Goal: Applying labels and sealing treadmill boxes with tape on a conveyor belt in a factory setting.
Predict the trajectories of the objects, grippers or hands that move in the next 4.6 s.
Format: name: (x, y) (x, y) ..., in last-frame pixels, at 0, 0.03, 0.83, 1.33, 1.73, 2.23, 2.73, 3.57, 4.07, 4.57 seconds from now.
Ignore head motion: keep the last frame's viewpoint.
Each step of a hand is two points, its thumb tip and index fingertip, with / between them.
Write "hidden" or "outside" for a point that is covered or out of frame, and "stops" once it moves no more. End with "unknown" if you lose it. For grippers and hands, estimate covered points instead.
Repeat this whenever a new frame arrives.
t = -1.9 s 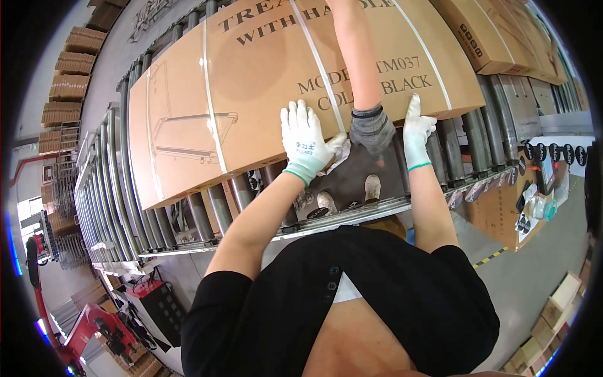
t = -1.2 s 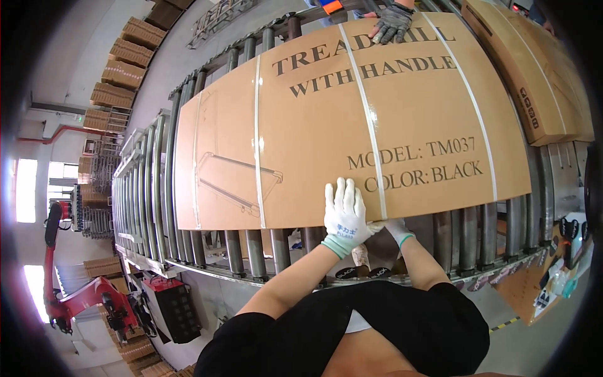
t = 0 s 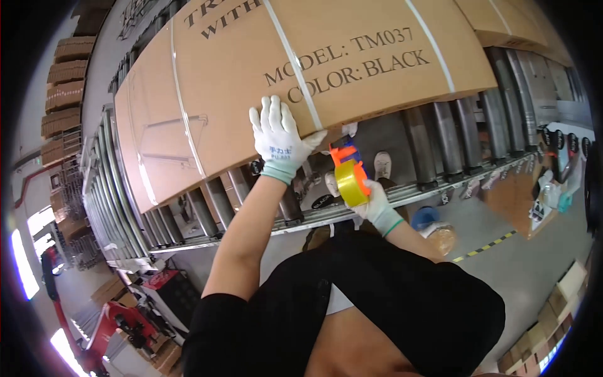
large cardboard treadmill box: (273, 75) (273, 75) (273, 75) (273, 75) (273, 75) (273, 75) (273, 75) (273, 75) (273, 75) (225, 87)
blue and orange tape dispenser: (350, 175) (351, 183) (343, 92) (310, 27) (303, 69) (298, 9) (319, 45) hidden hidden hidden
left hand: (321, 131)/(282, 102) (322, 132)/(283, 102) (286, 117)/(279, 113) (187, 65)/(225, 61) (241, 39)/(258, 48) outside (259, 5)/outside (326, 95)/(288, 59) (319, 93)/(289, 58) (339, 93)/(331, 59)
right hand: (362, 173)/(347, 170) (362, 179)/(349, 175) (343, 113)/(311, 121) (288, 70)/(272, 15) (314, 99)/(309, 26) outside (300, 42)/(312, 32) (348, 141)/(347, 125) (352, 157)/(347, 142) (353, 195)/(354, 197)

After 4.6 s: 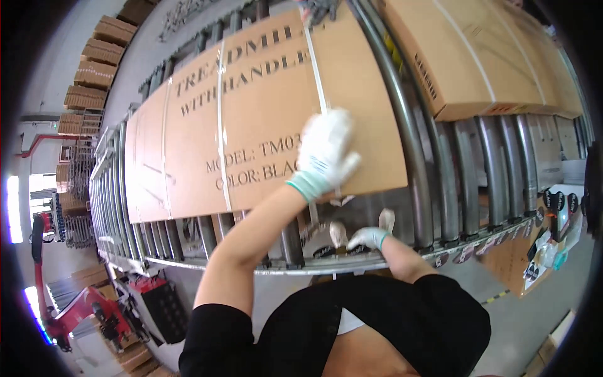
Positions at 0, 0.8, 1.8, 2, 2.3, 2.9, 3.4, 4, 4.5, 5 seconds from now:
large cardboard treadmill box: (253, 123) (241, 128) (190, 137) (192, 136) (189, 140) (165, 151) (121, 172) stops
round black sticker: (356, 248) (381, 199) (252, 93) (249, 94) (144, 156) stops
left hand: (350, 156)/(350, 125) (344, 171)/(355, 157) (248, 196)/(250, 179) (246, 195)/(248, 177) (238, 195)/(241, 179) (203, 191)/(201, 180) (318, 185)/(290, 170) (309, 182)/(281, 164) (322, 189)/(291, 168) (322, 192)/(291, 171)
right hand: (348, 248)/(349, 250) (378, 190)/(384, 172) (254, 98)/(247, 80) (252, 91)/(257, 61) (243, 133)/(256, 119) (250, 224)/(247, 204) (421, 191)/(447, 176) (418, 187)/(440, 174) (422, 191)/(447, 176) (422, 193)/(447, 178)

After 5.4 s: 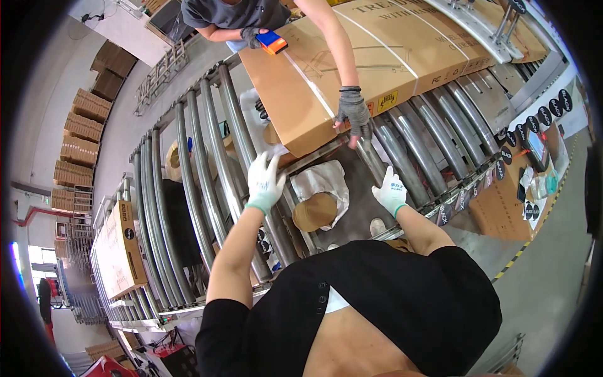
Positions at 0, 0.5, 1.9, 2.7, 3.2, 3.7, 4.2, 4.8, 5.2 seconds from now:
left hand: (282, 175)/(276, 155) (317, 137)/(330, 128) (304, 152)/(316, 142) (304, 150)/(318, 141) (307, 149)/(319, 141) (307, 150)/(319, 141) (306, 150)/(320, 141) (306, 150)/(318, 140) (309, 156)/(319, 141)
right hand: (374, 189)/(392, 167) (375, 191)/(393, 168) (316, 149)/(313, 152) (326, 149)/(320, 151) (333, 153)/(323, 154) (327, 146)/(317, 146) (320, 147)/(315, 145) (314, 150)/(313, 142) (315, 157)/(315, 145)

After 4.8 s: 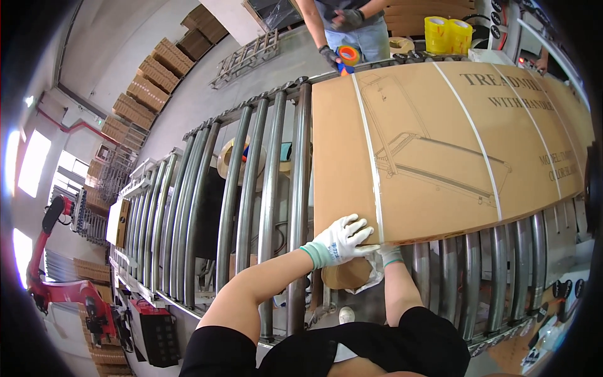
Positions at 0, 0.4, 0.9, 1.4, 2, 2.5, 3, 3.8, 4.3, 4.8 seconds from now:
right hand: (370, 229)/(374, 217) (368, 238)/(375, 222) (371, 235)/(377, 221) (392, 233)/(383, 227) (394, 235)/(386, 229) (390, 234)/(381, 228) (393, 220)/(385, 216) (386, 238)/(384, 244) (387, 234)/(385, 239) (388, 236)/(384, 239)

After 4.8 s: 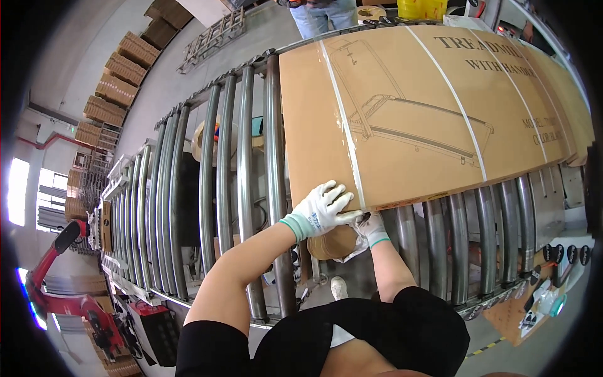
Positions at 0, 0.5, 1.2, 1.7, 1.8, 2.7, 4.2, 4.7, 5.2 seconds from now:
strip of clear tape: hidden hidden hidden hidden hidden (349, 225) (344, 260) (282, 317) (245, 330)
left hand: (346, 221)/(361, 212) (347, 220)/(362, 211) (343, 218)/(363, 212) (345, 220)/(363, 213) (344, 221)/(362, 212) (347, 211)/(364, 208) (304, 253)/(364, 246) (272, 316)/(279, 303) (237, 330)/(243, 331)
right hand: (371, 201)/(368, 205) (370, 211)/(370, 213) (369, 214)/(369, 217) (365, 214)/(366, 215) (365, 212)/(366, 214) (336, 258)/(331, 249) (350, 287)/(346, 293) (290, 323)/(288, 322) (297, 298)/(301, 292)

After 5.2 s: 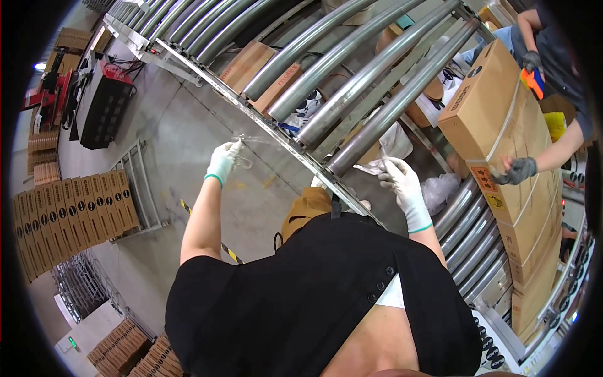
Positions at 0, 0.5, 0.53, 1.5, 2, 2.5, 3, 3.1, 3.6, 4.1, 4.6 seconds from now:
blue and orange tape dispenser: (533, 81) (533, 81) (533, 81) hidden hidden hidden hidden (446, 157) (476, 216) (480, 120) (478, 145)
strip of clear tape: (249, 147) (249, 109) (248, 111) hidden hidden hidden hidden hidden hidden hidden hidden
left hand: (241, 140)/(243, 146) (257, 102)/(249, 116) (257, 102)/(251, 116) (423, 140)/(433, 126) (459, 146)/(481, 151) (460, 145)/(478, 155) (461, 148)/(478, 156) (461, 145)/(478, 153) (457, 143)/(474, 141) (465, 96)/(464, 108) (510, 110)/(506, 122)
right hand: (387, 161)/(382, 160) (392, 169)/(387, 169) (393, 170)/(388, 170) (409, 181)/(404, 181) (418, 158)/(413, 158) (425, 141)/(420, 135) (431, 146)/(428, 137) (422, 158)/(419, 149) (457, 220)/(457, 207) (493, 146)/(501, 130) (473, 181)/(509, 168)

